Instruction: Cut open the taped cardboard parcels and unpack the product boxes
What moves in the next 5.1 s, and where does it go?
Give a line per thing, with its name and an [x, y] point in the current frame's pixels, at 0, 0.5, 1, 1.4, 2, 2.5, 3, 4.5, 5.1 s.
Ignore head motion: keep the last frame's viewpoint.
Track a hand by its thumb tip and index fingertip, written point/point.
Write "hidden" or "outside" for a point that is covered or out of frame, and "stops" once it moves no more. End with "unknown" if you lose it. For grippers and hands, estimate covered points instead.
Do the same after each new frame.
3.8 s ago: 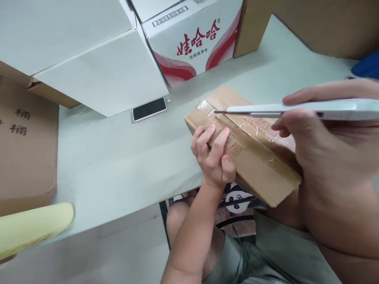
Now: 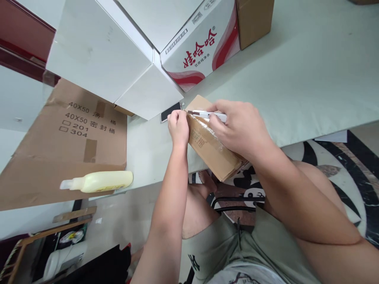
taped cardboard parcel with green print: [213, 142] [215, 143] [216, 142] [216, 141] [217, 141] [217, 141] [215, 141] [216, 140] [222, 136]
white utility knife: [208, 115] [214, 118] [216, 122] [222, 126] [218, 122] [216, 126] [220, 131] [228, 127] [286, 150]
left hand: [180, 109]/[185, 118] [182, 112]/[184, 116] [184, 112]/[188, 115] [184, 112]/[189, 115] [184, 109]/[186, 116] [184, 108]/[186, 116] [186, 108]/[186, 116] [192, 110]/[186, 115] [194, 109]/[186, 115]
right hand: [211, 117]/[205, 119] [218, 121]/[211, 120] [219, 126]/[215, 127] [227, 128]/[219, 126] [223, 125]/[211, 120] [222, 132]/[209, 126] [216, 133]/[212, 130] [230, 131]/[219, 129] [275, 154]/[265, 164]

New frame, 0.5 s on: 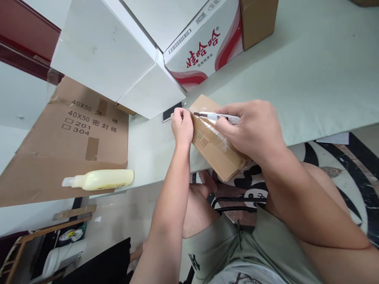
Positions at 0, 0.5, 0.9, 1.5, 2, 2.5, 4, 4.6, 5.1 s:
taped cardboard parcel with green print: [217, 142] [218, 142] [219, 140] [219, 140] [219, 140] [218, 140] [218, 140] [225, 135] [224, 132]
white utility knife: [218, 117] [220, 121] [226, 124] [222, 121] [220, 125] [224, 129] [233, 126] [292, 147] [333, 187]
left hand: [185, 111]/[187, 115] [187, 111]/[191, 114] [187, 111]/[191, 115] [187, 108]/[189, 115] [187, 107]/[189, 115] [189, 107]/[189, 115] [195, 109]/[189, 114] [197, 108]/[189, 114] [194, 106]/[190, 113]
right hand: [221, 120]/[214, 119] [222, 125]/[218, 126] [230, 127]/[223, 125] [227, 124]/[215, 119] [225, 130]/[212, 125] [220, 132]/[215, 129] [234, 129]/[222, 128] [280, 152]/[270, 162] [298, 179]/[275, 188]

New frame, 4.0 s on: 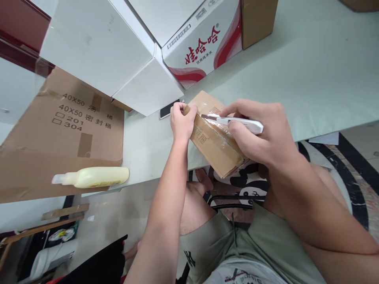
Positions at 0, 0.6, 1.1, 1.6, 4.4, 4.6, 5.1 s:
taped cardboard parcel with green print: [216, 137] [223, 132] [222, 130] [219, 133] [199, 132] [204, 148] [200, 186]
white utility knife: [232, 121] [292, 136] [327, 166] hidden [248, 102] stops
white Super Meal product box: hidden hidden hidden hidden [196, 137] [175, 122] [144, 116]
left hand: [194, 106]/[187, 111] [195, 105]/[187, 111] [193, 103]/[188, 110] [187, 104]/[183, 113] [186, 149]/[188, 128] [156, 147]/[146, 110] [159, 154]/[126, 151]
right hand: [233, 125]/[221, 124] [278, 147]/[268, 156] [296, 171]/[273, 181] unknown

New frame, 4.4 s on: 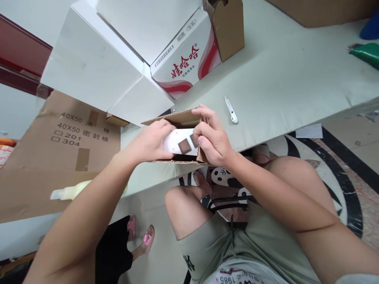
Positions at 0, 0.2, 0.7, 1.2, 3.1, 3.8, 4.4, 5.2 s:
taped cardboard parcel with green print: [182, 138] [188, 152] [175, 183] hidden [183, 146] [191, 130] [191, 126] [200, 130]
white Super Meal product box: [181, 143] [161, 131] [126, 131] hidden hidden [205, 42] stops
left hand: [174, 154]/[174, 136] [145, 154]/[133, 124] [147, 161]/[116, 160] [148, 186]/[126, 182] [159, 135]/[159, 133] [166, 127]/[168, 117] [165, 130]/[166, 118] [177, 135]/[171, 109]
right hand: [198, 138]/[194, 142] [200, 133]/[194, 137] [197, 159]/[188, 125] unknown

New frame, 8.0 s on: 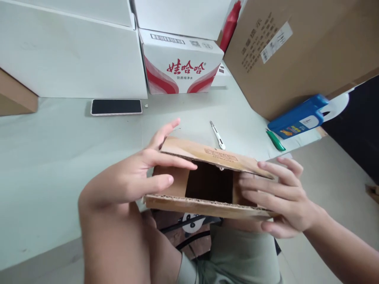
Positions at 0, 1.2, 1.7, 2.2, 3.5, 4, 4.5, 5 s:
taped cardboard parcel with green print: [210, 180] [220, 161] [210, 154] [213, 159] [209, 146] [253, 95] [233, 73] [233, 73]
left hand: [179, 177]/[190, 171] [183, 161]/[175, 159] [164, 170]/[153, 169] [184, 161]/[186, 165] [85, 119]/[94, 123] [90, 126]/[100, 127] [115, 122]/[123, 121] [59, 140]/[70, 142]
right hand: [258, 235]/[241, 202] [258, 168]/[235, 169] [269, 152]/[265, 158] [261, 164]/[254, 172] [260, 151]/[254, 149] [281, 99]/[280, 106] [247, 71]/[233, 95] [172, 103]/[173, 116]

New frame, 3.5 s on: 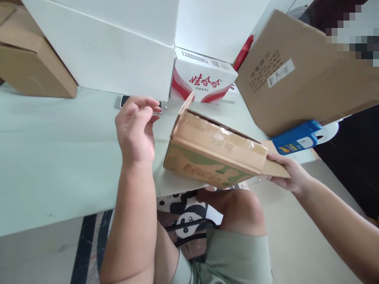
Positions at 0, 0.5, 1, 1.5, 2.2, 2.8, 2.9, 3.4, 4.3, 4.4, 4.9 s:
taped cardboard parcel with green print: [216, 150] [259, 112] [243, 91] stops
white utility knife: [224, 145] [224, 145] [224, 145] [224, 145] [224, 145] [224, 144] [224, 144] [224, 144] [224, 143] [224, 142] [245, 138]
plain brown cardboard parcel: [37, 62] [37, 62] [37, 62] [37, 62] outside [92, 132] [109, 146] [195, 151] [232, 160] stops
left hand: [153, 106]/[157, 110] [147, 112]/[152, 114] [156, 114]/[160, 114] [123, 119]/[129, 122] outside [15, 137]/[27, 142] [63, 131]/[57, 126] [171, 128]/[169, 129] [205, 134]/[202, 133] [204, 134]/[200, 136] [205, 134]/[199, 137]
right hand: [265, 155]/[259, 154] [283, 117]/[282, 123] [257, 91]/[242, 109] [194, 107]/[191, 118] outside [136, 128]/[124, 124] [164, 144]/[148, 140] [225, 156]/[227, 149] [229, 151]/[229, 149] [230, 151]/[229, 147] [260, 149]/[253, 137]

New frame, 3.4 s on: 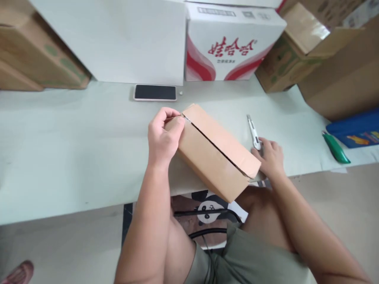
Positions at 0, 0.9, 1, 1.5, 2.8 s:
white utility knife: [254, 133] [257, 131] [258, 131] [319, 130] [308, 158]
plain brown cardboard parcel: [214, 151] [231, 167] [234, 168] [235, 168] [228, 172]
left hand: [183, 121]/[180, 121] [229, 125]/[224, 124] [227, 126]/[221, 128] [229, 126]/[220, 130] [231, 124]/[217, 130]
right hand: [254, 149]/[258, 139] [261, 142]/[261, 140] [262, 143]/[260, 137] [328, 152]/[317, 133] [284, 157]/[270, 150]

